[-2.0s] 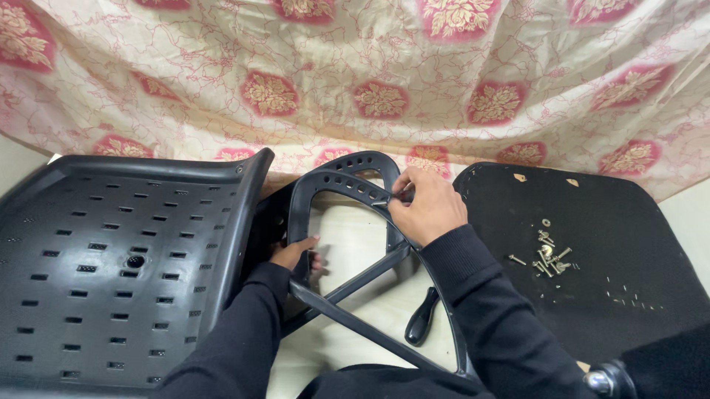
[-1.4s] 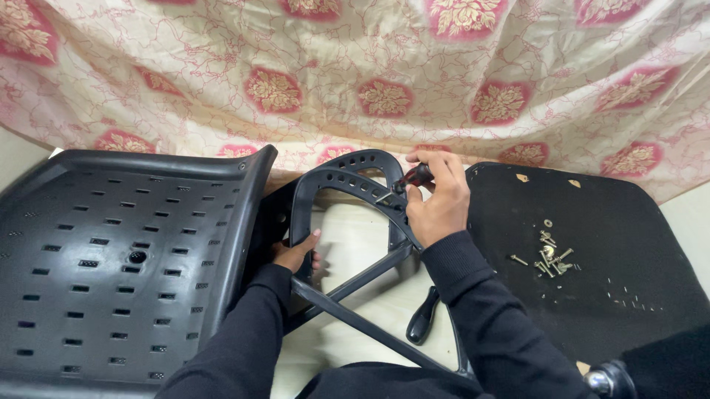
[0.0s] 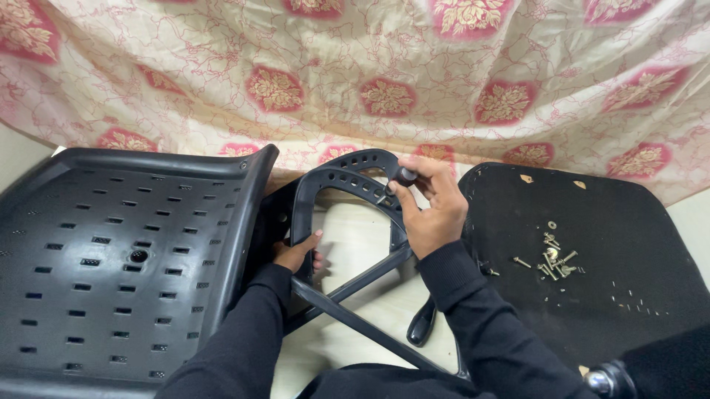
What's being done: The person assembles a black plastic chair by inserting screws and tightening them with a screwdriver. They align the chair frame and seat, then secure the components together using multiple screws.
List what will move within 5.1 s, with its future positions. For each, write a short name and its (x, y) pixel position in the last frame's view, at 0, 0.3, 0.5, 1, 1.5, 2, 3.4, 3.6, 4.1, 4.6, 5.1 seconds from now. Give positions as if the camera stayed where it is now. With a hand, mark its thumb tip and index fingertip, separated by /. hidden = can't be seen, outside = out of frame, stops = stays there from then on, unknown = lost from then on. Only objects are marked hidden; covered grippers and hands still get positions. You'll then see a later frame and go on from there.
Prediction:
right hand: (392, 185)/(405, 162) (385, 185)/(397, 170) (391, 178)/(400, 162) (390, 179)/(402, 176) (402, 172)/(407, 155) (396, 176)/(396, 165) (412, 172)/(417, 162) (413, 170)/(419, 163) (410, 174)/(418, 166) (400, 177)/(409, 167) (398, 178)/(415, 168)

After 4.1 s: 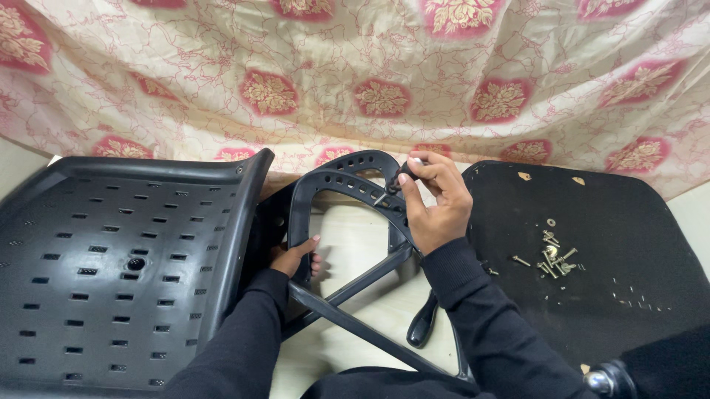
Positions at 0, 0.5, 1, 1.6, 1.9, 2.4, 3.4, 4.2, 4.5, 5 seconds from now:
right hand: (403, 177)/(410, 168) (393, 180)/(401, 169) (391, 180)/(407, 170) (392, 180)/(405, 167) (406, 176)/(412, 163) (386, 183)/(393, 176) (405, 177)/(411, 162) (407, 176)/(408, 152) (384, 184)/(397, 166) (417, 176)/(419, 158)

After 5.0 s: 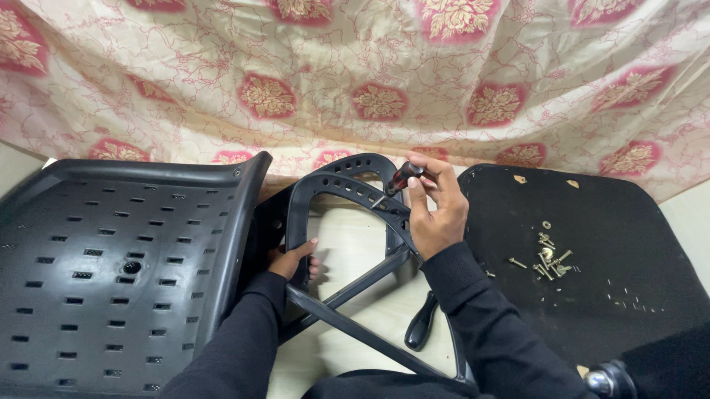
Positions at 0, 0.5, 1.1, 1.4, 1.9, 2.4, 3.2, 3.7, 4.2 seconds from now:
dark red and black screwdriver: (401, 178) (396, 182) (387, 182) (384, 178) (388, 192) (377, 198) (373, 171) (358, 171) (365, 171)
black plastic chair armrest frame: (333, 184) (333, 184) (333, 184) (331, 184) (337, 182) (335, 184) (319, 177) (325, 179) (325, 179)
left hand: (317, 242)/(314, 252) (317, 241)/(314, 251) (314, 242)/(312, 252) (313, 241)/(309, 253) (315, 240)/(307, 251) (315, 243)/(307, 259) (372, 181)/(373, 176) (370, 195)/(363, 198) (360, 194)/(363, 199)
right hand: (413, 179)/(415, 160) (401, 177)/(406, 170) (393, 177)/(396, 164) (380, 176)/(391, 165) (383, 186)/(387, 181) (387, 205)/(378, 195) (355, 170)/(370, 159) (354, 178)/(361, 154) (361, 171)/(373, 155)

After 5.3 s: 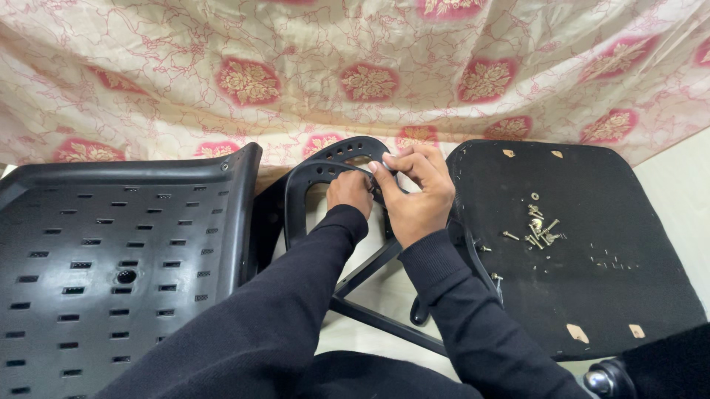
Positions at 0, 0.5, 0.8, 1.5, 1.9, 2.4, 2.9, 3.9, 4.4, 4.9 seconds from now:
dark red and black screwdriver: (385, 168) (383, 166) (380, 166) (382, 162) (382, 165) (397, 161) (383, 162) (374, 165) (382, 155) (391, 165)
left hand: (366, 188)/(368, 188) (375, 190)/(371, 188) (376, 192)/(371, 186) (380, 188)/(370, 186) (377, 191)/(368, 185) (380, 187)/(376, 184) (378, 191)/(370, 188) (373, 185)/(367, 189) (375, 182)/(373, 175) (386, 185)/(371, 184)
right hand: (376, 165)/(388, 161) (367, 169)/(378, 162) (375, 165)/(383, 148) (383, 161)/(389, 144) (367, 169)/(376, 162) (385, 164)/(398, 136) (376, 161)/(382, 141) (367, 166)/(377, 153) (378, 167)/(388, 140) (383, 168)/(391, 138)

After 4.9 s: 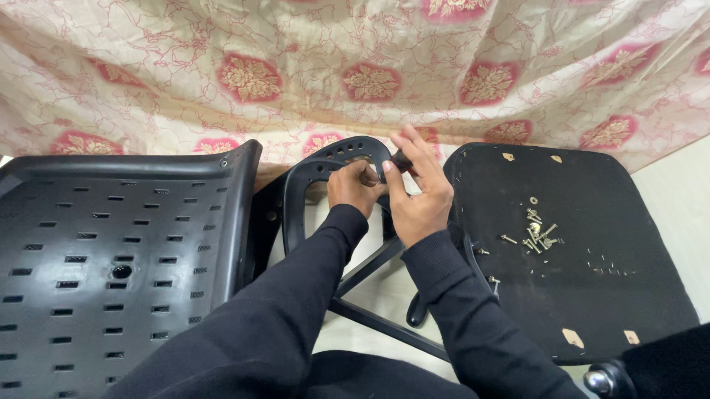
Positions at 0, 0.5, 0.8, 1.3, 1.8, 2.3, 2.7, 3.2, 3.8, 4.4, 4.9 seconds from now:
dark red and black screwdriver: (395, 165) (372, 180) (369, 188) (367, 193) (381, 186) (380, 188) (380, 176) (380, 171) (379, 172) (383, 178) (387, 179)
left hand: (388, 185)/(373, 183) (367, 187)/(369, 177) (377, 191)/(372, 183) (371, 202)/(363, 182) (383, 194)/(371, 174) (389, 193)/(377, 175) (384, 186)/(379, 165) (383, 183)/(379, 161) (384, 181)/(375, 160) (390, 184)/(379, 165) (390, 185)/(377, 167)
right hand: (387, 168)/(397, 138) (358, 188)/(373, 159) (364, 195)/(372, 176) (351, 207)/(369, 187) (368, 193)/(382, 172) (366, 192)/(379, 170) (374, 185)/(384, 160) (378, 179)/(384, 154) (372, 178)/(384, 156) (373, 182)/(381, 163) (375, 183)/(389, 162)

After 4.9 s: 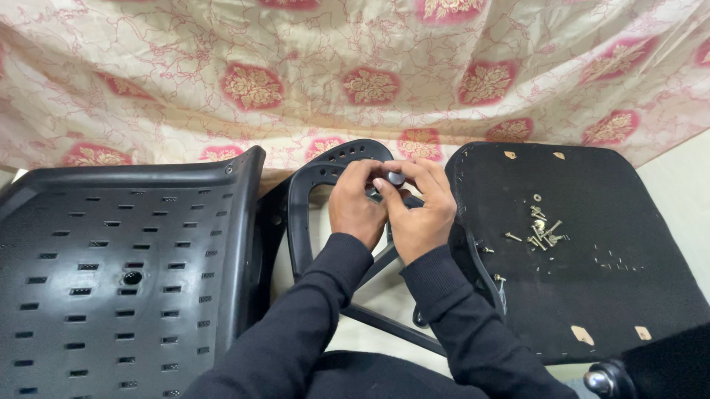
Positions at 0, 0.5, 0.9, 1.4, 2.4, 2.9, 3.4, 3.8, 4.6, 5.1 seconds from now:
dark red and black screwdriver: (393, 181) (383, 176) (378, 176) (377, 171) (380, 173) (384, 170) (378, 172) (374, 176) (378, 169) (376, 170)
left hand: (396, 187)/(383, 170) (391, 188)/(377, 169) (381, 194)/(372, 189) (379, 189)/(371, 190) (383, 185)/(378, 184) (375, 191)/(376, 183) (374, 185)/(371, 186) (376, 185)/(372, 186) (379, 193)/(378, 187) (378, 187)/(374, 193)
right hand: (381, 185)/(394, 164) (374, 185)/(387, 160) (369, 187)/(378, 159) (376, 185)/(379, 154) (369, 181)/(383, 164) (386, 171)/(390, 155) (372, 176)/(378, 159) (369, 182)/(373, 166) (380, 172)/(378, 160) (373, 175)/(381, 159)

